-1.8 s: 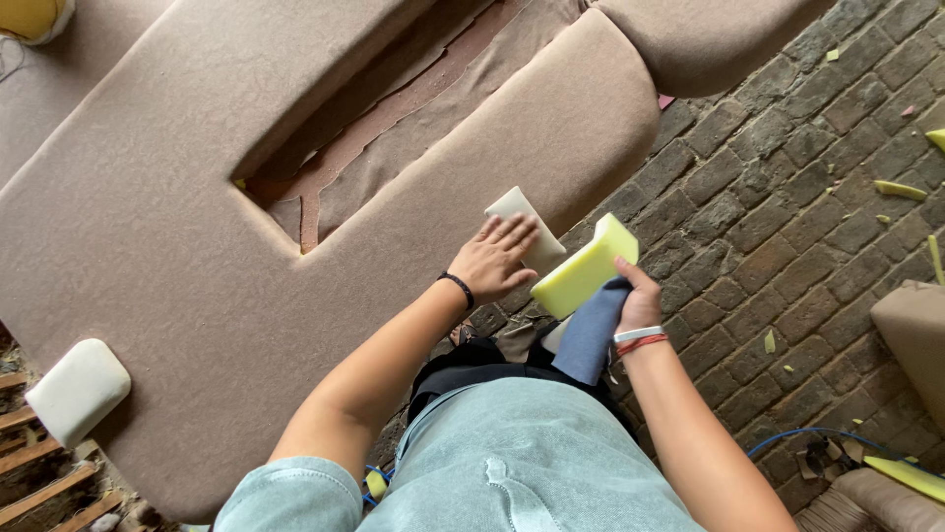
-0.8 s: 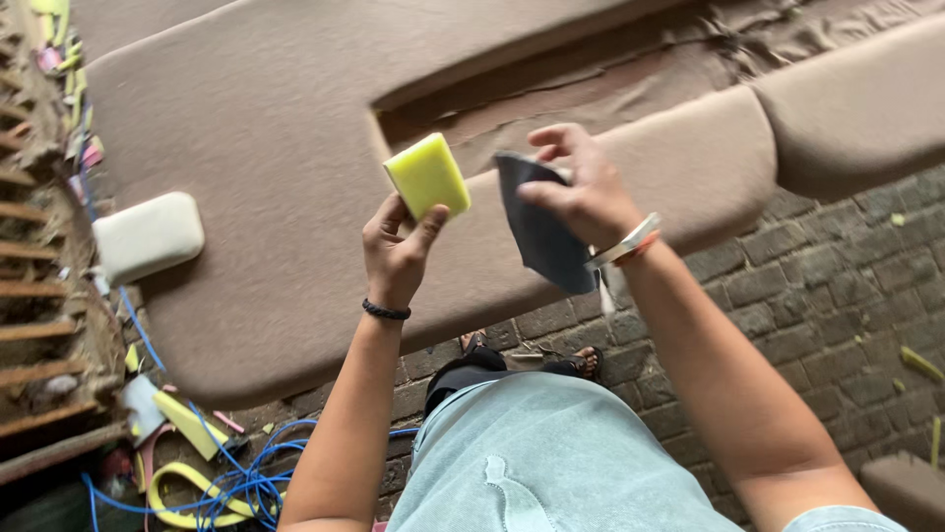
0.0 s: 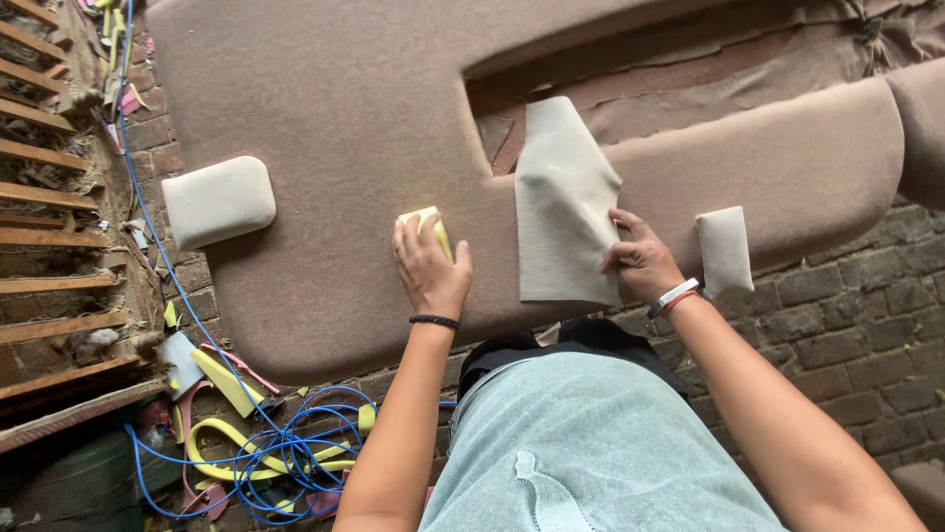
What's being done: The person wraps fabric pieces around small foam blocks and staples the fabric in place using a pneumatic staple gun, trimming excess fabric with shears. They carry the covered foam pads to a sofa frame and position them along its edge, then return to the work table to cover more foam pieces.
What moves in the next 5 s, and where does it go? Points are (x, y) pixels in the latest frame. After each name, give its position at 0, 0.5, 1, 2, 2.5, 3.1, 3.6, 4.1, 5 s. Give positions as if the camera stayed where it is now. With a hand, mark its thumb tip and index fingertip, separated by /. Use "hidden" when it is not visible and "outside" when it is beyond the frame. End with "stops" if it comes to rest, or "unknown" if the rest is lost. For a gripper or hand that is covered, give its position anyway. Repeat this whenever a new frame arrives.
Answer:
yellow foam-padded L-shaped wooden block: (427, 232) (431, 264) stops
beige fabric piece with dark blue backing: (564, 207) (583, 192) (588, 194) (594, 196) (596, 195) (602, 200) (602, 200) (602, 200) (586, 183)
left hand: (458, 241)/(431, 217) (600, 282)/(614, 240) (604, 284)/(603, 232) (619, 269)/(601, 219) (632, 258)/(602, 210) (733, 320)/(752, 272) (693, 268)/(682, 208) (658, 239)/(654, 188) (601, 280)/(571, 228)
right hand: (609, 264)/(599, 264) (600, 287)/(630, 253) (607, 293)/(629, 258) (626, 300)/(636, 262) (627, 300)/(634, 263) (725, 312)/(744, 291) (703, 315)/(741, 289) (734, 280)/(761, 264) (620, 254)/(634, 225)

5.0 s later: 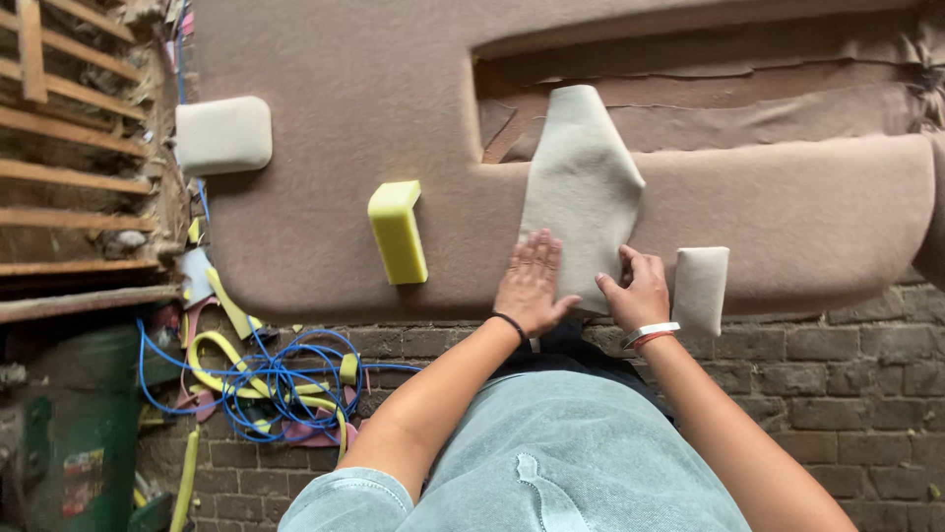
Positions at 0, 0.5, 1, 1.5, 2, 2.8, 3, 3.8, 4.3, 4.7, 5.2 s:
yellow foam-padded L-shaped wooden block: (397, 231) (394, 215) (449, 258) (475, 258) (466, 253) stops
beige fabric piece with dark blue backing: (580, 195) (585, 179) (595, 189) (595, 202) (513, 222) (513, 232) (572, 229) (613, 240) (624, 242) stops
left hand: (576, 297)/(557, 238) (423, 225)/(362, 203) (441, 285)/(469, 250) (460, 260)/(501, 247) (464, 251)/(480, 236) (460, 245)/(481, 249) (515, 246)/(503, 211) (603, 269)/(582, 212) (644, 282)/(635, 228) (637, 280)/(638, 227) (625, 294)/(616, 242)
right hand: (600, 275)/(622, 248) (553, 235)/(511, 220) (559, 225)/(539, 212) (574, 249)/(573, 248) (558, 182)/(552, 183) (548, 231)/(553, 224) (601, 199)/(627, 191) (623, 275)/(641, 264) (630, 308)/(659, 288) (628, 316)/(657, 290) (624, 305)/(646, 285)

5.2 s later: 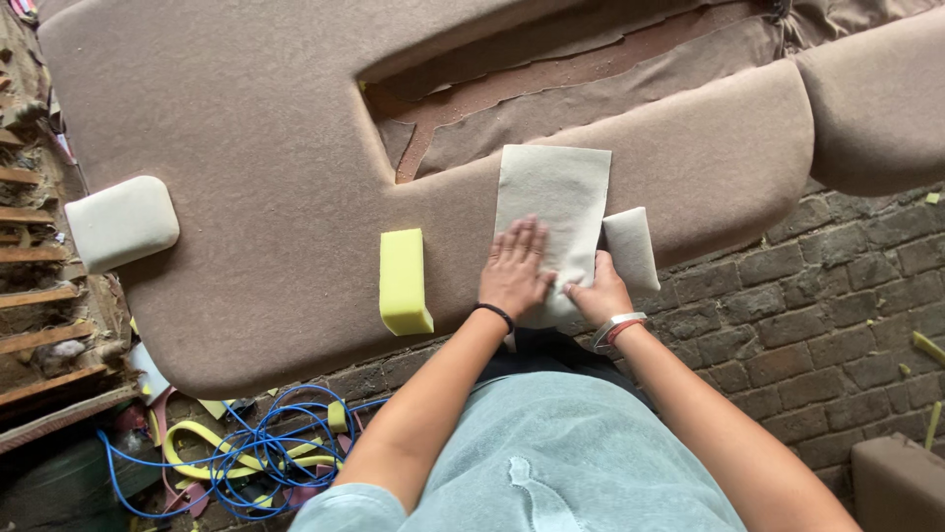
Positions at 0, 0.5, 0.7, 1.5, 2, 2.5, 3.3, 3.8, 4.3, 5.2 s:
beige fabric piece with dark blue backing: (551, 226) (514, 205) (496, 231) (404, 257) (396, 259) (278, 270) (27, 424) outside outside outside
left hand: (562, 271)/(543, 223) (490, 256)/(485, 223) (473, 304)/(479, 272) (438, 273)/(405, 235) (453, 258)/(436, 222) (295, 315)/(288, 302) (77, 492)/(58, 475) outside outside outside
right hand: (566, 281)/(581, 256) (545, 226)/(540, 213) (531, 273)/(564, 224) (441, 295)/(440, 295) (448, 279)/(445, 279) (314, 295)/(317, 280) (2, 416)/(16, 403) outside outside outside

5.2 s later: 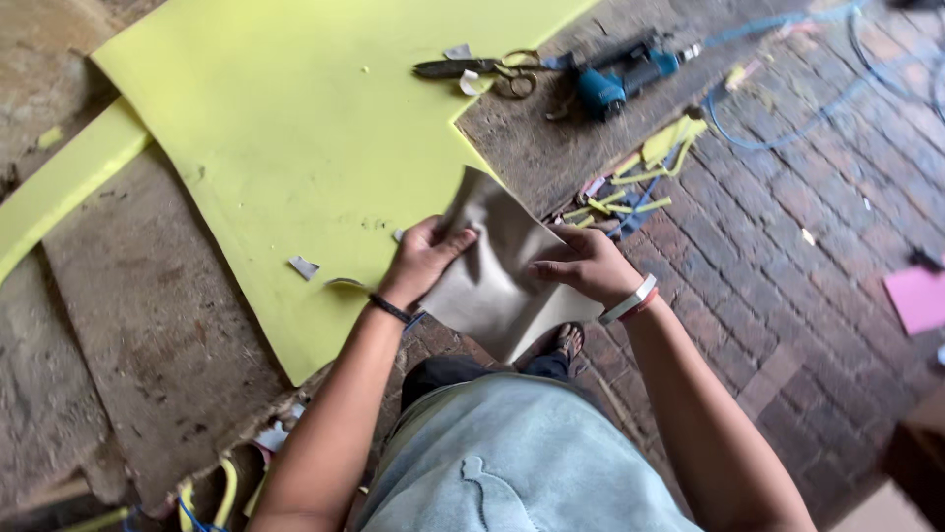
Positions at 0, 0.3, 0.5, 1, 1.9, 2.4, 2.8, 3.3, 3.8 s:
beige fabric piece with dark blue backing: (499, 269) (460, 219) (442, 178) (421, 173) (378, 168) (403, 180) (413, 186) (392, 191) (365, 129)
left hand: (465, 237)/(467, 231) (388, 196)/(391, 199) (367, 187)/(365, 192) (354, 202)/(363, 218) (309, 239)/(309, 242) (326, 241)/(319, 242) (353, 237)/(347, 218) (369, 217)/(350, 213) (357, 152)/(363, 144)
right hand: (537, 273)/(534, 249) (535, 217)/(529, 200) (519, 134)/(511, 133) (449, 119)/(447, 114) (403, 95)/(401, 89) (442, 124)/(440, 116) (454, 142)/(454, 122) (421, 191)/(397, 159) (419, 143)/(397, 131)

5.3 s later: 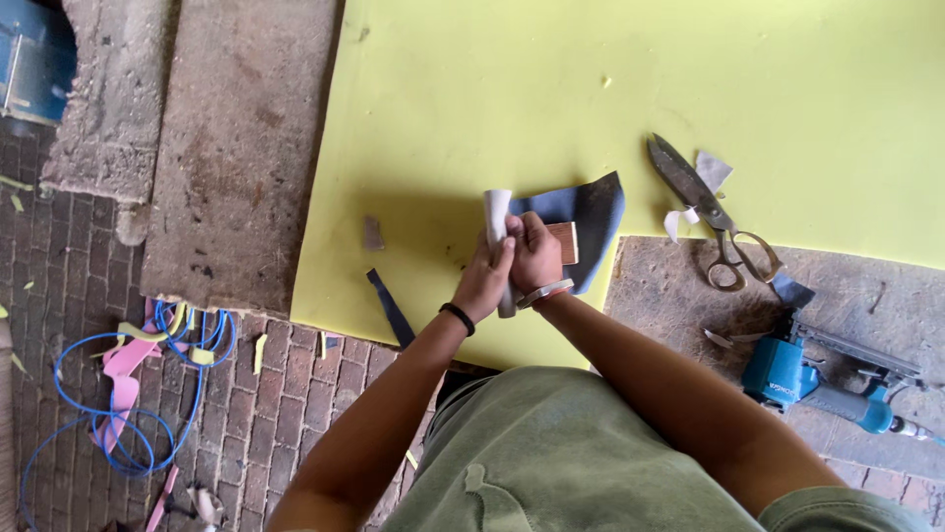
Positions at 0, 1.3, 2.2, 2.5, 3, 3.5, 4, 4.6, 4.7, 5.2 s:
yellow foam-padded L-shaped wooden block: (558, 242) (521, 244) (507, 238) (507, 237) (540, 247) (537, 248) (521, 243) (511, 238) stops
beige fabric piece with dark blue backing: (558, 222) (538, 230) (532, 225) (533, 221) (554, 242) (559, 243) (527, 237) (519, 230) (521, 231) (510, 233)
blue pneumatic staple gun: (809, 378) (595, 306) (563, 309) (567, 313) (657, 331) (689, 352) stops
left hand: (507, 235)/(500, 218) (498, 265)/(481, 219) (482, 269)/(481, 228) (481, 266)/(480, 229) (500, 268)/(505, 214) (499, 240)/(482, 233) (476, 241)/(460, 235) (465, 239)/(459, 238) (463, 241)/(456, 239) (463, 245)/(459, 246)
right hand: (510, 218)/(513, 232) (576, 306)/(586, 278) (535, 293)/(540, 291) (537, 292)/(545, 290) (629, 320)/(652, 270) (617, 300)/(649, 261) (590, 265)/(607, 221) (560, 249)/(563, 237) (568, 251)/(568, 233) (554, 242)/(544, 211)

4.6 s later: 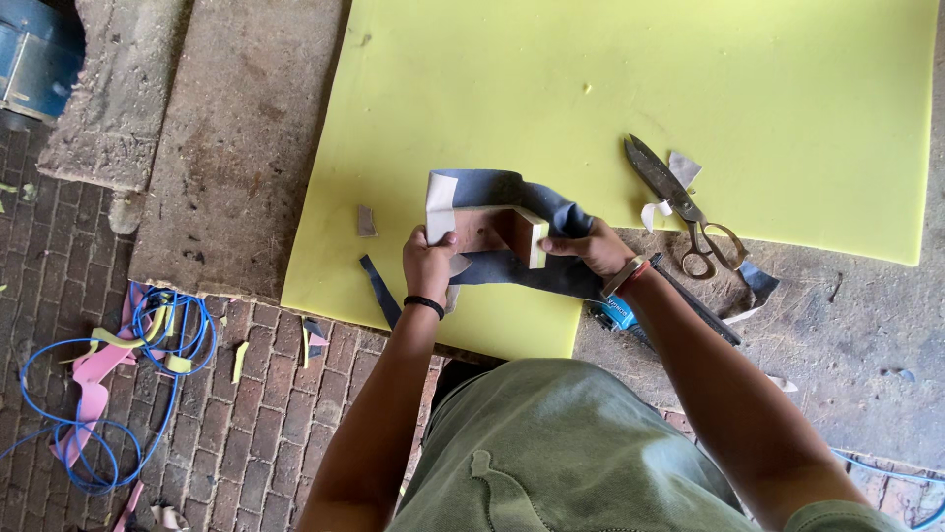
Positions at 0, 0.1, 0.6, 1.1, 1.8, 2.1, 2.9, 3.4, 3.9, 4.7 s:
yellow foam-padded L-shaped wooden block: (498, 233) (497, 235) (491, 234) (497, 238) (521, 243) (532, 249) hidden hidden hidden hidden
beige fabric piece with dark blue backing: (505, 226) (507, 227) (496, 228) (500, 233) (522, 259) (548, 249) (551, 258) (547, 257) (549, 252) (555, 241)
blue pneumatic staple gun: (647, 307) (647, 307) (647, 307) (647, 307) (647, 307) (647, 307) (647, 307) (647, 307) (651, 316) (537, 286)
left hand: (454, 235)/(448, 234) (452, 236)/(446, 235) (452, 241)/(449, 242) (469, 274)/(451, 266) (520, 240)/(512, 228) (523, 243)/(532, 227) (532, 239)/(539, 236) (519, 256)/(529, 245) (518, 252)/(535, 224) (525, 260)/(543, 226)
right hand: (543, 243)/(546, 233) (550, 245)/(551, 229) (537, 233)/(529, 206) (534, 245)/(536, 228) (535, 235)/(538, 221) (570, 245)/(587, 242) (538, 244)/(538, 237) (542, 255)/(555, 246) (639, 355)/(666, 307) (592, 309)/(563, 272)

